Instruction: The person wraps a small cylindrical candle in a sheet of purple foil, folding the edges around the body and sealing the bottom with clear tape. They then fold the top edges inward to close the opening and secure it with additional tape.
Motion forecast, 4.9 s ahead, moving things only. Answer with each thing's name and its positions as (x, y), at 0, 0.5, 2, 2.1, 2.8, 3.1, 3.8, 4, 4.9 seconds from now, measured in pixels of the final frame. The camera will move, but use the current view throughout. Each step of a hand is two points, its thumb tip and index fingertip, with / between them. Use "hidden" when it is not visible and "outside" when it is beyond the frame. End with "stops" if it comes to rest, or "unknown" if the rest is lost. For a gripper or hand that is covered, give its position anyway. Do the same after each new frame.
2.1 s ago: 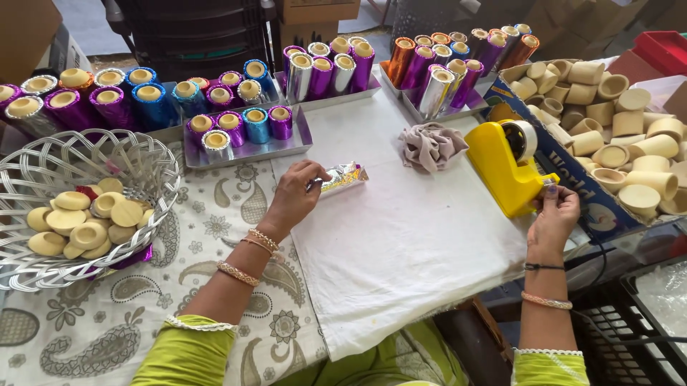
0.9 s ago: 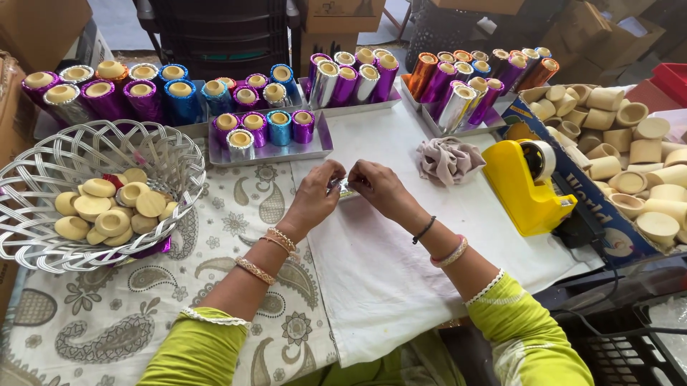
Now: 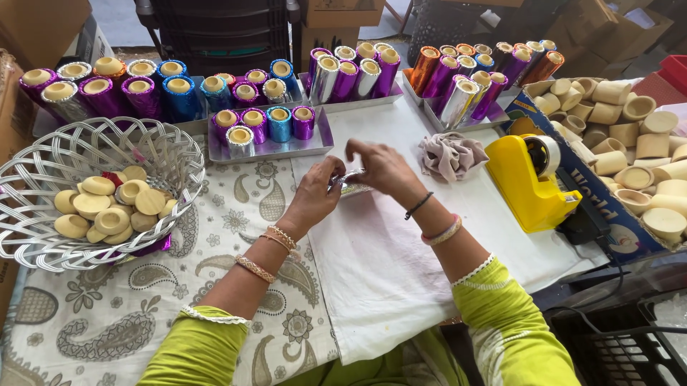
small candle wrapped in silver and purple foil: (352, 184) (359, 181) (337, 139) (336, 135) (330, 152) (329, 154) (326, 161) stops
left hand: (340, 183)/(342, 171) (339, 184)/(340, 170) (342, 170)/(317, 137) (337, 168)/(321, 137) (329, 153)/(322, 139) (331, 151)/(324, 138) (333, 156)/(320, 130) (330, 150)/(316, 126) (325, 148)/(316, 124)
right hand: (347, 180)/(353, 158) (357, 166)/(364, 157) (342, 157)/(335, 120) (345, 156)/(331, 113) (340, 171)/(324, 132) (335, 159)/(324, 134) (323, 148)/(334, 142) (325, 145)/(334, 136) (327, 150)/(327, 133)

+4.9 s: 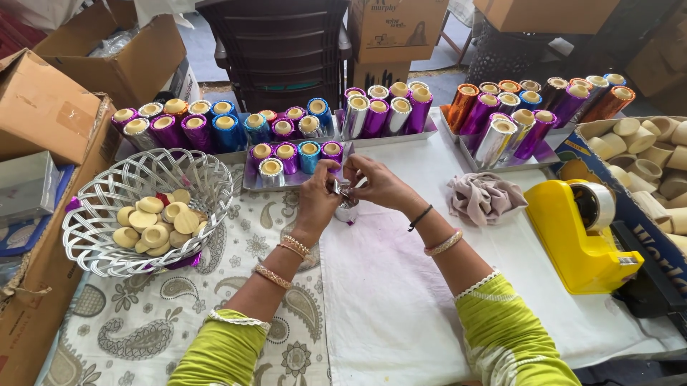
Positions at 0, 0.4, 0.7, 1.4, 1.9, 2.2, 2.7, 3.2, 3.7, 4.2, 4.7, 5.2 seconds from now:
left hand: (346, 189)/(337, 166) (342, 187)/(336, 156) (340, 188)/(338, 165) (350, 194)/(344, 179) (347, 195)/(354, 185) (344, 190)/(346, 183) (340, 197)/(339, 191) (340, 202)/(341, 197) (345, 200)/(343, 186) stops
right hand: (347, 192)/(348, 175) (345, 193)/(343, 176) (347, 192)/(350, 185) (351, 191)/(353, 192) (349, 200)/(351, 183) (348, 200)/(349, 186) (349, 197)/(343, 188) (352, 200)/(346, 194) (356, 196)/(350, 182) (348, 196)/(341, 188) (352, 197)/(348, 190) (351, 198)/(348, 191)

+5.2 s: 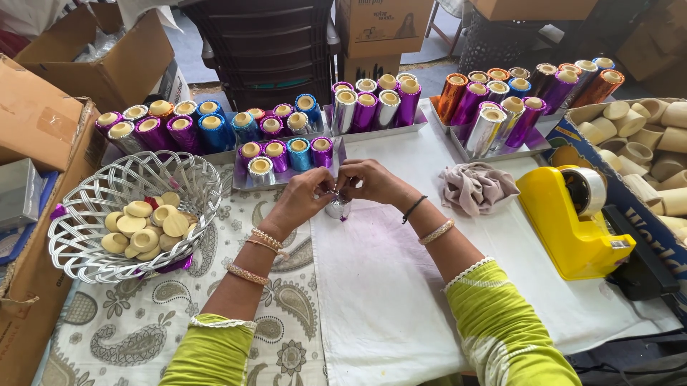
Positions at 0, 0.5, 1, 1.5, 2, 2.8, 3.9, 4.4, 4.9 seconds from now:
left hand: (335, 196)/(332, 185) (337, 197)/(337, 191) (337, 204)/(338, 197) (326, 197)/(330, 189) (337, 207)/(338, 195) stops
right hand: (343, 195)/(340, 188) (356, 203)/(338, 196) (353, 185)/(342, 181) (362, 204)/(342, 196) (360, 191)/(343, 182) (380, 186)/(391, 184) (533, 231)/(532, 224) (627, 224)/(631, 222) (619, 222)/(623, 221)

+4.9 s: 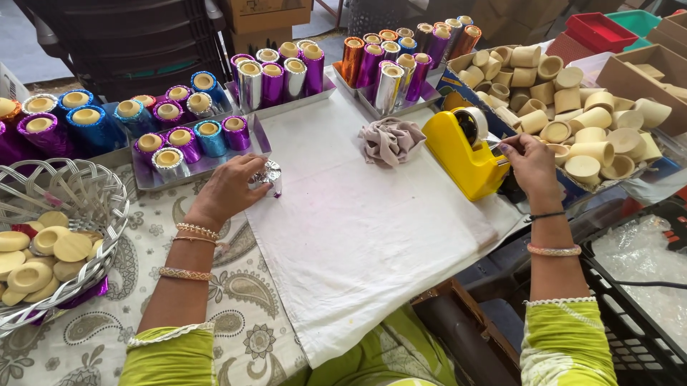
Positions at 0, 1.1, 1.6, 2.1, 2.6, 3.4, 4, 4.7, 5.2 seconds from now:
small candle wrapped in silver and purple foil: (268, 178) (269, 178) (271, 179) (270, 181) (271, 182) (271, 176) (272, 157) (281, 162) (277, 165)
left hand: (271, 187)/(268, 166) (273, 187)/(270, 162) (275, 187)/(270, 163) (274, 187)/(270, 164) (275, 187)/(263, 169) (273, 185)/(261, 164) (275, 170)/(260, 142) (286, 180)/(270, 153) (274, 165)/(266, 144)
right hand: (501, 146)/(504, 144) (503, 176)/(505, 176) (350, 163)/(350, 162) (270, 161)/(275, 160) (268, 168)/(275, 149) (275, 158)/(280, 159) (300, 128)/(290, 142) (294, 129)/(291, 130) (276, 150)/(277, 137)

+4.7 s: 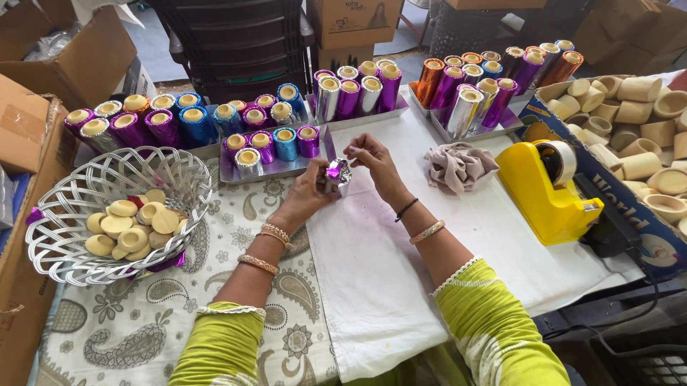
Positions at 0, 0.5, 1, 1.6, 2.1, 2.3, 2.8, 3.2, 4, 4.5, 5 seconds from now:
left hand: (339, 195)/(329, 167) (330, 179)/(326, 157) (329, 176)/(322, 158) (322, 175)/(317, 170) (328, 185)/(328, 177) (330, 190)/(331, 178) (334, 192)/(332, 178) (335, 184)/(328, 167) (329, 184)/(329, 176) stops
right hand: (354, 147)/(351, 148) (334, 164)/(337, 153) (338, 150)/(336, 141) (329, 172)/(325, 154) (333, 169)/(330, 154) (338, 167)/(334, 159) (332, 168)/(332, 161) (336, 177)/(336, 174) (343, 178)/(336, 177) (337, 182)/(336, 178) (333, 155)/(332, 151)

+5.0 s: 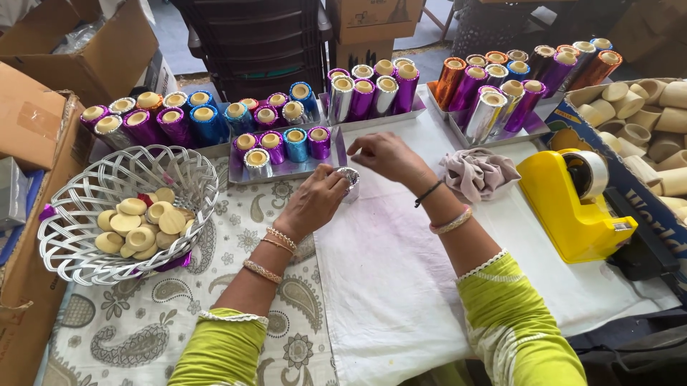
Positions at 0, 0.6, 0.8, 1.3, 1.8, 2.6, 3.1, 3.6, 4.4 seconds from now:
left hand: (344, 191)/(347, 183) (344, 193)/(344, 184) (344, 192)/(345, 181) (341, 194)/(344, 183) (347, 197)/(347, 179) (350, 193)/(344, 182) (346, 194)/(343, 183) (349, 195)/(346, 181) (335, 167)/(334, 161)
right hand: (351, 161)/(350, 157) (349, 174)/(351, 167) (349, 180)/(351, 168) (351, 173)/(354, 165) (356, 195)/(354, 181) (352, 192)/(353, 183) (351, 190)/(352, 179) (353, 190)/(353, 182) (347, 164)/(332, 161)

